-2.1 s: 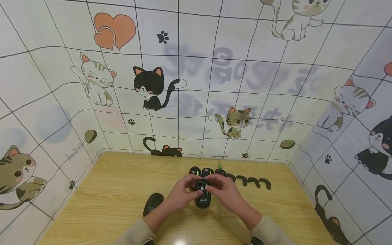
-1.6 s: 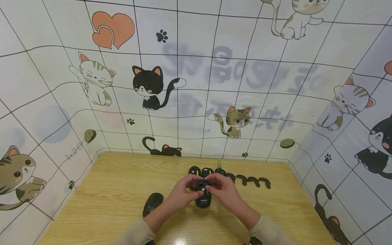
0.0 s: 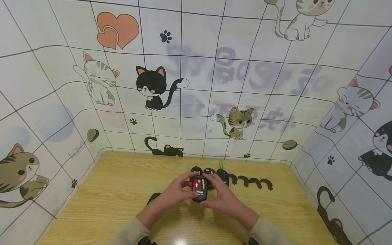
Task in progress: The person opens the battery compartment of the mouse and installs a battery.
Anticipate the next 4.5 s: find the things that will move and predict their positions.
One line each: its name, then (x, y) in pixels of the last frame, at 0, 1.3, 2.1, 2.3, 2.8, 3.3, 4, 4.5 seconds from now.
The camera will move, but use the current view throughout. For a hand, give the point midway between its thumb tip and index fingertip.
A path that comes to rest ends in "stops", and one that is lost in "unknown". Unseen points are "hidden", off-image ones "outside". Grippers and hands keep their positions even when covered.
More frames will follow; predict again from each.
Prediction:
black wireless mouse: (200, 189) (185, 177) (182, 175) stops
green battery: (203, 184) (188, 173) (186, 171) stops
left hand: (201, 184) (187, 177) (184, 175) (184, 176) (183, 178) (183, 178) (181, 175) (172, 183)
right hand: (203, 188) (188, 177) (185, 176) (184, 176) (184, 179) (183, 179) (184, 179) (179, 188)

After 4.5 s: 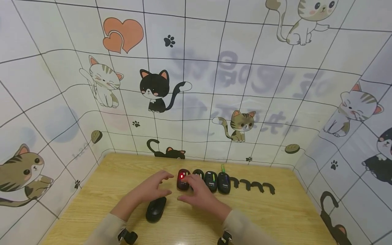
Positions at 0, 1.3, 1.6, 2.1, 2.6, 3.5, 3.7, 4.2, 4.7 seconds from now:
black wireless mouse: (156, 208) (156, 208) (155, 208) (158, 208) (167, 205) (188, 201) (192, 199) (198, 196) (199, 196)
left hand: (175, 184) (157, 208) (156, 209) (160, 209) (170, 206) (191, 200) (194, 199) (200, 197) (202, 195)
right hand: (182, 190) (160, 208) (158, 212) (160, 211) (169, 206) (191, 200) (195, 198) (201, 197) (202, 198)

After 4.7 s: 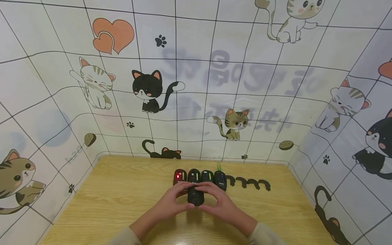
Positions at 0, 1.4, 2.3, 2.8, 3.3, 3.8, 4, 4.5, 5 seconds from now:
black wireless mouse: (195, 195) (197, 192) (197, 199) (196, 201) (197, 202) (198, 202) (197, 202) (197, 202) (199, 206)
black battery cover: hidden hidden (197, 190) (197, 190) (197, 191) (198, 191) (198, 190) (198, 187) (206, 180)
right hand: (198, 198) (200, 193) (200, 192) (200, 193) (201, 194) (201, 194) (201, 193) (202, 189) (208, 182)

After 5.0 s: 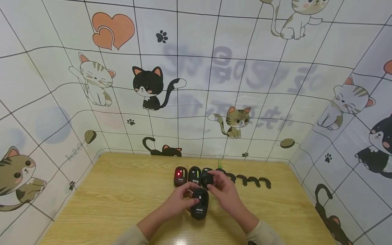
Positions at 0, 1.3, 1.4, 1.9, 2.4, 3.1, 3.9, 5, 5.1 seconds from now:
black battery cover: (207, 178) (252, 172) (255, 172) (263, 173) (271, 175) (277, 180) (276, 181) hidden hidden
right hand: (209, 180) (258, 172) (260, 172) (268, 174) (277, 176) (285, 180) (283, 182) (268, 174) (264, 172)

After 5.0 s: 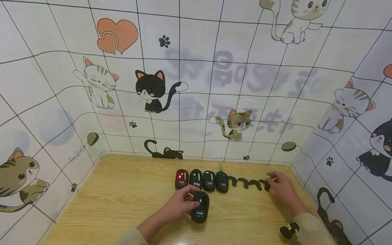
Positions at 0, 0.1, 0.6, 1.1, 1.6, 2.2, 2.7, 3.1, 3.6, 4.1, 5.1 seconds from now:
green battery: (220, 167) (220, 167) (220, 167) (220, 167) (221, 167) (221, 167) (222, 166) (225, 163) (224, 163) (219, 166) (206, 188)
right hand: (269, 177) (265, 175) (243, 164) (227, 163) (222, 165) (223, 167) (224, 166) (227, 162) (227, 159) (222, 164) (209, 186)

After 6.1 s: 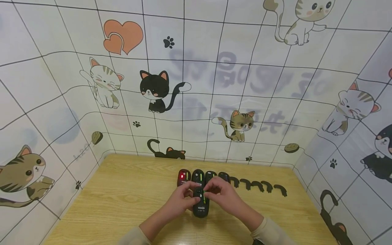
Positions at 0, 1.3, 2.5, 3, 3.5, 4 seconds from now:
black wireless mouse: (201, 202) (202, 200) (202, 199) (199, 195) (201, 193) (197, 190)
green battery: (205, 197) (205, 195) (205, 194) (203, 190) (205, 187) (201, 186)

